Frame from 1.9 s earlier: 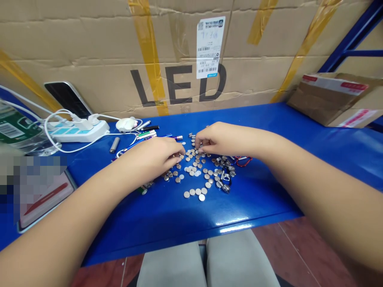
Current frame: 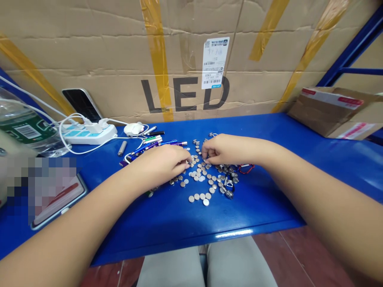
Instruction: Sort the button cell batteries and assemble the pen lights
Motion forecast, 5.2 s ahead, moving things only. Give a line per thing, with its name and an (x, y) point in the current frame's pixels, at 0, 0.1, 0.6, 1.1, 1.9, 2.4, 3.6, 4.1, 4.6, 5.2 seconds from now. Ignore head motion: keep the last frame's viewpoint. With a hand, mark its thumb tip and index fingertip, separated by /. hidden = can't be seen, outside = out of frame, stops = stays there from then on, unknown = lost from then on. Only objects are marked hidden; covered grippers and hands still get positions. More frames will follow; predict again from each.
left hand: (188, 163)/(190, 166) (188, 163)/(190, 166) (188, 163)/(190, 165) (167, 150)/(169, 151) (160, 148)/(164, 148) (166, 151)/(170, 150) (184, 147)/(186, 145) (185, 147)/(187, 144) (183, 148)/(184, 145) (181, 154)/(183, 149)
right hand: (209, 161)/(206, 161) (210, 162)/(207, 160) (209, 161)/(209, 165) (208, 143)/(210, 147) (200, 151)/(200, 155) (196, 157)/(192, 158) (188, 142)/(184, 140) (188, 144)/(184, 142) (200, 154)/(199, 153) (194, 152)/(192, 151)

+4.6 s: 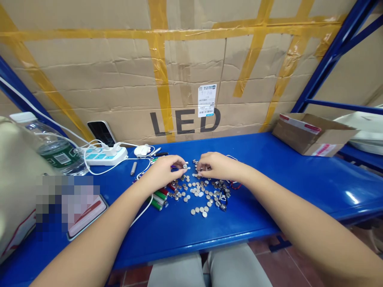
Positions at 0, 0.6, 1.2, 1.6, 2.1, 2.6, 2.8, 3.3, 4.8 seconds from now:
silver button cell battery: hidden hidden hidden hidden (194, 173) (190, 164) (187, 167) hidden hidden
right hand: (199, 173)/(198, 172) (194, 171)/(193, 171) (192, 168)/(190, 165) (196, 175)/(194, 172) (194, 174)/(194, 176) (191, 164)/(193, 166) (188, 168)/(189, 170) (200, 169)/(199, 167) unknown

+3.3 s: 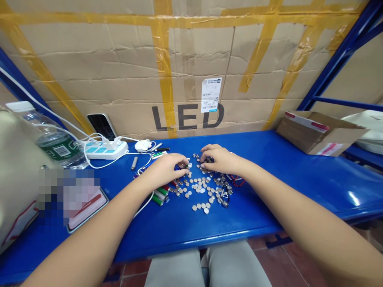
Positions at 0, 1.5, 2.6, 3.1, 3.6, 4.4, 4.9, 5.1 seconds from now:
silver pen light end cap: hidden hidden (205, 153) (191, 160) (192, 158) (193, 160) stops

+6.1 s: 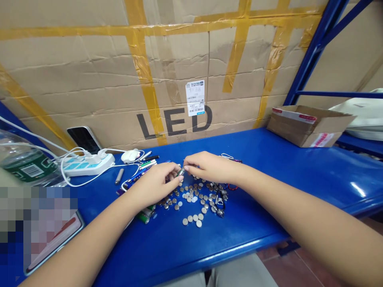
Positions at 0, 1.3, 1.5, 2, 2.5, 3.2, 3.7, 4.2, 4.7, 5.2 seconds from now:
green pen light barrel: (178, 174) (178, 175) (180, 178) (181, 178) (181, 182) (179, 184) (175, 173) stops
left hand: (182, 177)/(181, 177) (182, 178)/(184, 173) (183, 181)/(185, 176) (183, 182)/(185, 177) (183, 184)/(186, 182) (186, 186)/(187, 185) (185, 174)/(184, 170) (189, 174)/(185, 169) (189, 176)/(184, 174) (189, 178)/(184, 179)
right hand: (186, 168)/(190, 174) (187, 170)/(193, 177) (188, 173)/(193, 180) (188, 175)/(193, 181) (190, 178)/(192, 184) (188, 181)/(192, 187) (183, 164)/(194, 175) (181, 164)/(197, 173) (180, 166)/(198, 173) (181, 173)/(195, 178)

